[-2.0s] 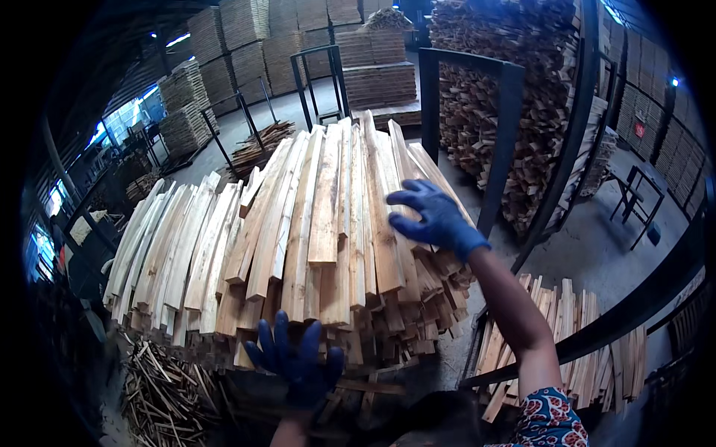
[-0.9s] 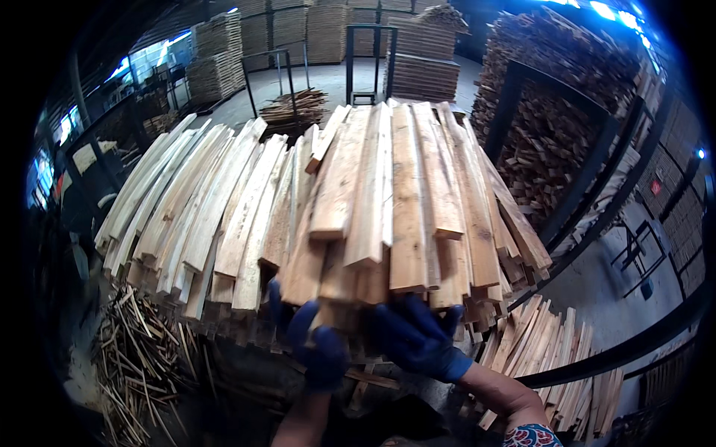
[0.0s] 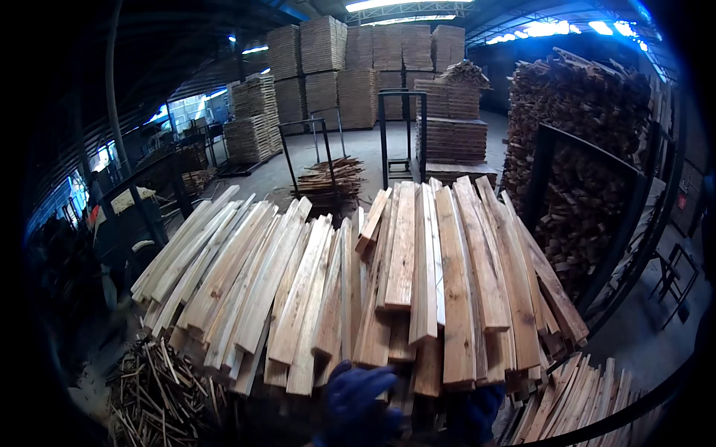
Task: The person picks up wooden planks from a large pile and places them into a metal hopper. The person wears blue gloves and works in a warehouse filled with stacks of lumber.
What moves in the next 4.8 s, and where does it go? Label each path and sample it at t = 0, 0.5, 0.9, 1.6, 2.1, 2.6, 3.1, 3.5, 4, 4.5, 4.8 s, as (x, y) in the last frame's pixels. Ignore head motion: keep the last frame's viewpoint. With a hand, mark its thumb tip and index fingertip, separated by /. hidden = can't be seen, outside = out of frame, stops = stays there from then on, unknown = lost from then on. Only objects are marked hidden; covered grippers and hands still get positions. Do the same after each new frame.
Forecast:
tan wooden plank: (373, 218) (373, 218) (375, 201) (379, 210) (379, 208) (379, 211) (363, 229) (348, 298) (359, 299) (367, 294) (367, 294)
light brown wooden plank: (481, 251) (481, 251) (481, 251) (481, 251) (481, 251) (481, 251) (481, 251) (481, 251) (486, 257) (504, 257) (504, 257)
long tan wooden plank: hidden hidden hidden hidden hidden hidden hidden hidden hidden (533, 279) (519, 268)
left hand: (406, 405)/(394, 375) (383, 255)/(397, 221) (391, 233)/(390, 222) (376, 222)/(378, 217) (387, 223)/(383, 220) (386, 220)/(385, 218) (359, 249)/(355, 234) (335, 380)/(329, 336) (347, 373)/(338, 340) (355, 370)/(347, 327) (422, 333)/(397, 287)
right hand: (454, 405)/(458, 400) (462, 410)/(466, 408) (464, 414)/(467, 410) (467, 414)/(472, 415) (463, 417)/(471, 413) (463, 415)/(474, 404) (442, 411)/(451, 407) (463, 415)/(474, 401) (508, 346)/(512, 315) (530, 340)/(547, 316) (509, 349)/(527, 313)

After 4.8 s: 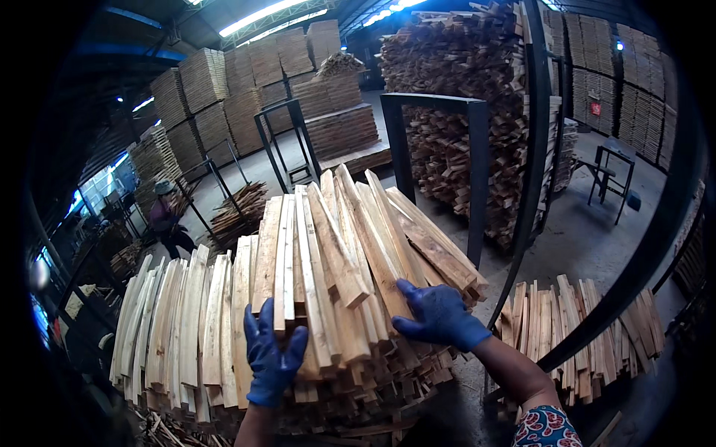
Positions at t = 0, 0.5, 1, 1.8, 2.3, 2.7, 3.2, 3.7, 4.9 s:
long tan wooden plank: (375, 246) (336, 231) (219, 247) (272, 242) (273, 257) (266, 252) (257, 255) (255, 245) (410, 100)
wide knotty wooden plank: hidden hidden hidden (346, 269) (363, 268) (374, 279) (410, 238) (427, 244) (434, 94)
left hand: (303, 333)/(267, 303) (331, 240)/(342, 231) (238, 259)/(243, 246) (287, 276)/(296, 263) (288, 290)/(292, 279) (288, 292)/(288, 280) (279, 297)/(278, 284) (279, 286)/(279, 267) (422, 238)/(416, 227)
right hand: (395, 321)/(405, 281) (385, 310)/(354, 290) (294, 331)/(273, 289) (356, 371)/(334, 308) (399, 321)/(387, 302) (340, 220)/(345, 214) (373, 212)/(361, 200) (429, 246)/(428, 203) (406, 94)/(420, 61)

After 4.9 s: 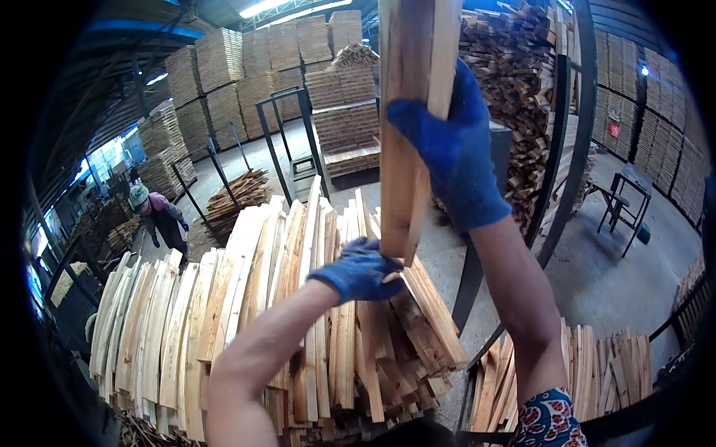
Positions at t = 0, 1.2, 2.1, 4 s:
long tan wooden plank: (404, 112) (429, 164) (416, 186) (128, 342)
wide knotty wooden plank: (439, 106) (465, 151) (454, 167) (130, 335)
left hand: (403, 287)/(400, 268) (276, 275)/(250, 243) (326, 410)/(332, 388) (168, 400)/(176, 375)
right hand: (388, 107)/(420, 57) (464, 110)/(435, 85) (444, 101)/(423, 92) (373, 249)/(382, 249)

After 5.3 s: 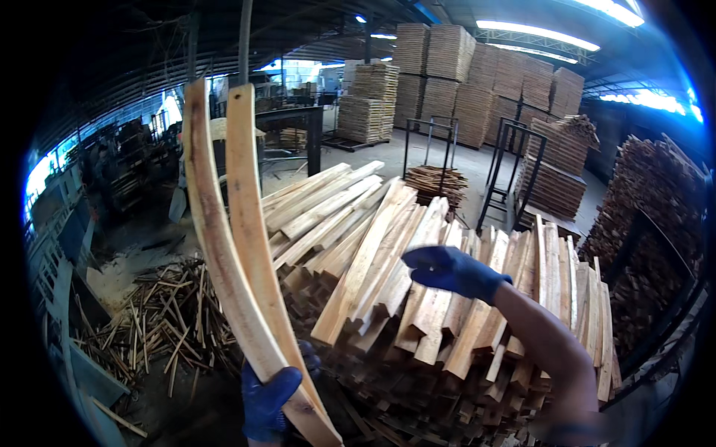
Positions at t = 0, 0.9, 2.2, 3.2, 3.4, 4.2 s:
long tan wooden plank: (229, 279) (415, 224) (548, 284) hidden hidden hidden
wide knotty wooden plank: (255, 263) (475, 225) (561, 317) hidden hidden hidden
flat orange-tan wooden plank: hidden hidden hidden (557, 264) (602, 257) (597, 285)
bunch of narrow wooden planks: hidden hidden hidden (593, 286) (630, 299) (606, 323)
left hand: (295, 373)/(276, 336) (431, 319)/(422, 287) (535, 287)/(528, 275) (578, 291)/(579, 287) (623, 307)/(629, 299) (570, 417)/(601, 386)
right hand: (416, 271)/(407, 255) (547, 288)/(564, 280) (579, 303)/(567, 299) (576, 283)/(554, 291) (628, 297)/(616, 290) (599, 297)/(591, 297)

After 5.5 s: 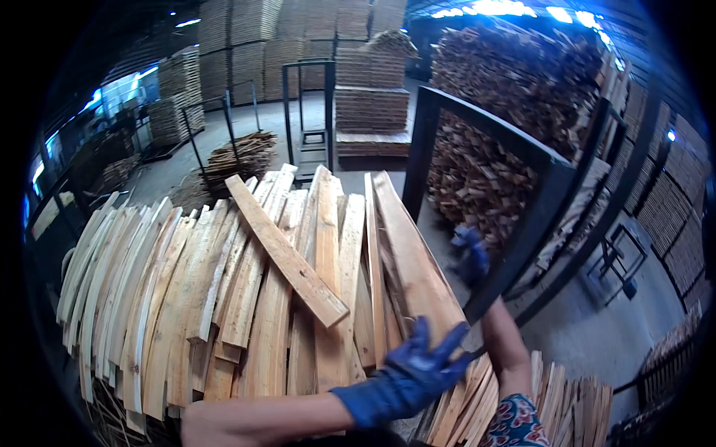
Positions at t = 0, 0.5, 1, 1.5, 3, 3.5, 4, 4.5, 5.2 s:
flat orange-tan wooden plank: (284, 253) (284, 253) (284, 253) (266, 240) (197, 248) stops
pale wooden plank: hidden hidden hidden hidden (376, 278) (379, 275) (329, 281) (358, 276) (384, 298)
reddish-brown wooden plank: hidden hidden hidden hidden (424, 253) (421, 252) (417, 281) (424, 238) (410, 266)
bunch of narrow wooden planks: (414, 263) (391, 275) (390, 266) (401, 266) hidden hidden hidden hidden hidden
left hand: (450, 377)/(465, 358) (390, 407)/(384, 361) (406, 386)/(411, 352) (358, 318)/(353, 306) (358, 332)/(381, 293) (366, 303)/(390, 297) (317, 265)/(360, 242) (334, 282)/(376, 267) (370, 314)/(403, 308)
right hand: (475, 230)/(455, 227) (397, 234)/(400, 226) (405, 246)/(390, 245) (500, 239)/(492, 228) (414, 255)/(420, 233) (416, 248)/(417, 235) (397, 293)/(396, 277) (423, 240)/(420, 224) (393, 242)/(396, 230)

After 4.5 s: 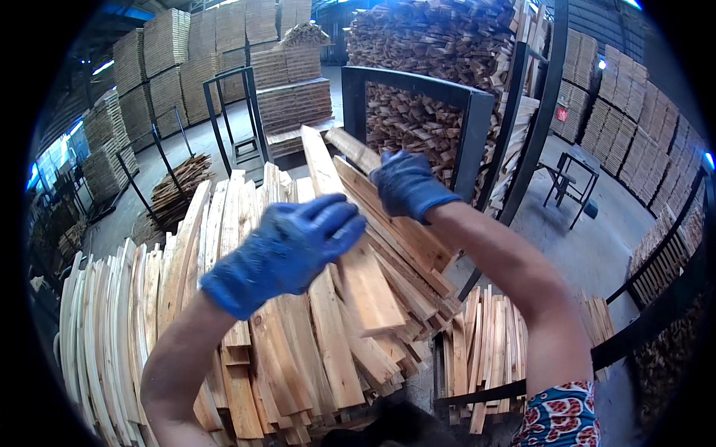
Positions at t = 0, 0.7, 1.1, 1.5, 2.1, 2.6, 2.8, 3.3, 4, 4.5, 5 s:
pale wooden plank: (345, 235) (371, 256) (382, 298) (382, 298) hidden hidden hidden hidden hidden hidden hidden
reddish-brown wooden plank: (392, 196) (386, 224) (405, 236) (405, 236) (396, 236) (400, 236) (388, 235) (338, 237) (386, 223) (384, 213) (382, 218)
left hand: (324, 248)/(359, 221) (363, 274)/(391, 259) (404, 253)/(428, 237) (422, 263)/(436, 232) (433, 265)/(441, 231) (400, 261)/(400, 228) (357, 319)/(341, 267) (371, 336)/(357, 279) (370, 261)/(369, 226) (342, 233)/(362, 216) (354, 230)/(360, 220)
right hand: (392, 197)/(385, 184) (365, 205)/(364, 196) (504, 233)/(500, 200) (418, 336)/(428, 313) (415, 351)/(422, 319) (396, 352)/(401, 318) (385, 339)/(386, 311) (432, 320)/(422, 287) (437, 288)/(433, 264) (434, 291)/(416, 264) (428, 299)/(418, 279)

